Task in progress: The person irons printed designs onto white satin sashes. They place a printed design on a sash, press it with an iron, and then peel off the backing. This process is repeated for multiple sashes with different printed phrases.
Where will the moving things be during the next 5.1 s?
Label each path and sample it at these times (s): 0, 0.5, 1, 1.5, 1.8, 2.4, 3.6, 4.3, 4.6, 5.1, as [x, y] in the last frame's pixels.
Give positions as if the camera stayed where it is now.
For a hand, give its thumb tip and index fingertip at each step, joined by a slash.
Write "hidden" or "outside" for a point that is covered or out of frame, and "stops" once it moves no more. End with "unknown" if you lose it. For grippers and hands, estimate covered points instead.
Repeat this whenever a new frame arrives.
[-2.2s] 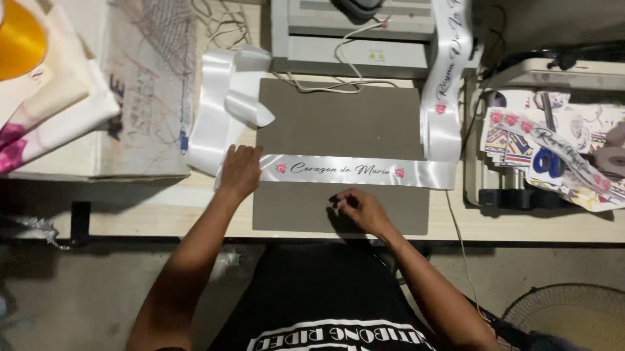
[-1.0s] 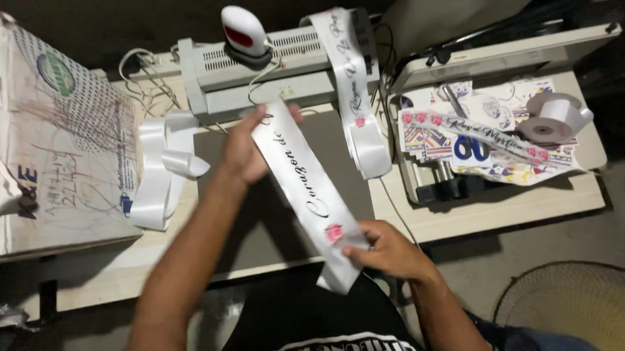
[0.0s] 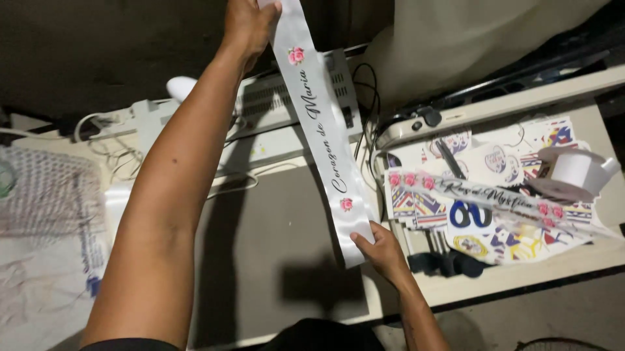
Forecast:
white satin sash printed "Corazon de Maria": [320, 132] [322, 119] [298, 96] stops
plain white satin sash: [115, 210] [115, 210] [115, 210] [115, 210] [115, 210] [101, 216] outside [142, 198] [199, 225] [276, 243]
left hand: [281, 6]/outside [294, 69]/[287, 43] [240, 243]/[240, 236] [122, 264]/[102, 258] [121, 268]/[96, 262] [108, 278]/[72, 268] [133, 255]/[98, 236] [39, 289]/outside [159, 293]/[167, 265] [150, 281]/[155, 274]
right hand: [353, 235]/[351, 230] [353, 220]/[372, 193] [345, 233]/[358, 224] [239, 289]/[249, 276] [194, 300]/[204, 287] [111, 251]/[126, 253] outside [82, 253]/[96, 268] [180, 240]/[182, 220] [383, 215]/[385, 209]

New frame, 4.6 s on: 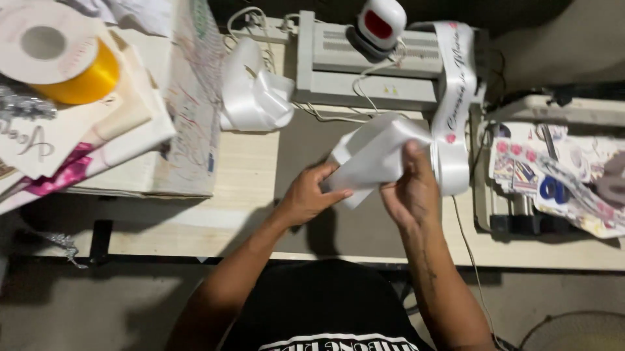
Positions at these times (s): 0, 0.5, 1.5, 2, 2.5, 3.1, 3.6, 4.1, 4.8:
plain white satin sash: [371, 156] [381, 206] [386, 213] [421, 146] [424, 132] [363, 176] [360, 178] [356, 174] [354, 173]
left hand: [350, 193]/[348, 176] [272, 204]/[269, 202] [376, 207]/[373, 203] [331, 181]/[333, 179] [346, 169]/[350, 168] [299, 173]/[299, 163] [299, 169]/[297, 165] [295, 164]/[294, 165] [284, 165]/[284, 167]
right hand: [409, 146]/[402, 136] [491, 199]/[489, 196] [371, 211]/[385, 179] [489, 130]/[496, 118] [470, 105]/[474, 92] [424, 191]/[422, 173] [422, 181]/[418, 174] [424, 171]/[422, 171] [425, 166]/[423, 167]

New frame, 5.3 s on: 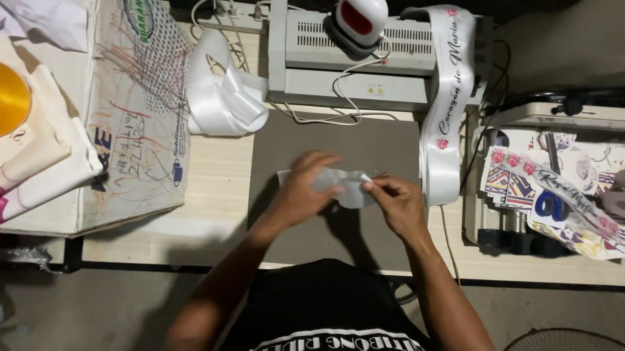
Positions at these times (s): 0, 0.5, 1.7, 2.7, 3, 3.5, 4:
plain white satin sash: [340, 187] [354, 196] [378, 199] [339, 217] stops
left hand: [342, 189]/[338, 160] [360, 187]/[353, 187] [341, 210]/[335, 200] [232, 189]/[228, 181] [249, 208]/[242, 188] [275, 233]/[266, 208] [278, 231]/[269, 207]
right hand: [367, 186]/[365, 185] [360, 195]/[356, 192] [410, 177]/[394, 167] [452, 221]/[453, 220] [450, 219]/[450, 219] [455, 213]/[455, 214] [447, 229]/[469, 228]

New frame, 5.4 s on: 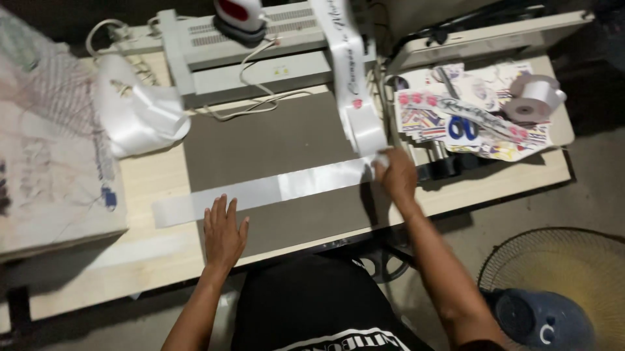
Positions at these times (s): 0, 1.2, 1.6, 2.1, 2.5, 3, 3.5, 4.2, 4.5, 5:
"Rosa Mystica" transfer film strip: [467, 111] [405, 129] [323, 190] [285, 191] stops
left hand: [246, 219]/[233, 200] [346, 194]/[341, 167] [312, 190]/[315, 190] [230, 190]/[235, 191] [225, 196]/[227, 198] [230, 195]/[223, 203] [227, 196]/[220, 205] stops
right hand: [378, 160]/[382, 153] [372, 153]/[377, 152] [328, 203]/[336, 164] [332, 191]/[332, 192] [334, 176]/[336, 179] [332, 173]/[345, 178] [330, 175]/[345, 178] [329, 175]/[344, 176] [335, 173]/[345, 174] [336, 173]/[345, 175]

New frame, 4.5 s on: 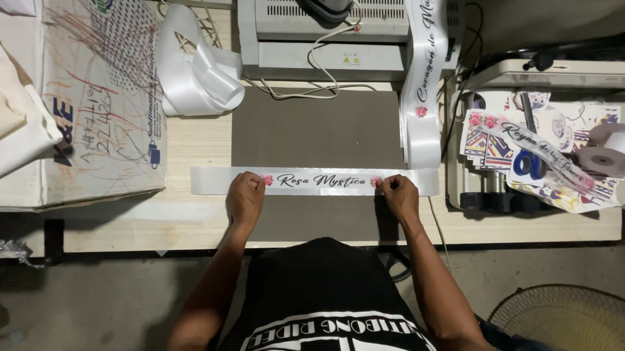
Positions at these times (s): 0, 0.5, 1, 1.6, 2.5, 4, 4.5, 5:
left hand: [265, 179]/[258, 184] [266, 181]/[260, 184] [265, 183]/[255, 178] [293, 218]/[285, 190] stops
right hand: [379, 180]/[388, 184] [379, 180]/[387, 185] [383, 182]/[393, 182] [359, 212]/[369, 189] stops

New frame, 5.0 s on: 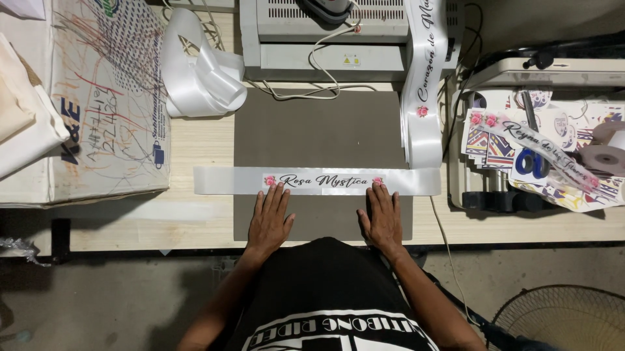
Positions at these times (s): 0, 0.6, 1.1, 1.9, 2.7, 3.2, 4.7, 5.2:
white and red mini iron: [327, 5] [327, 5] [327, 5] [327, 5] [327, 5] [327, 5] outside [350, 53]
right hand: [360, 211]/[371, 189] [357, 211]/[367, 187] [358, 212]/[367, 187] [358, 211]/[367, 187] [358, 211]/[367, 187] [358, 211]/[367, 187] outside [342, 64]/[355, 28]

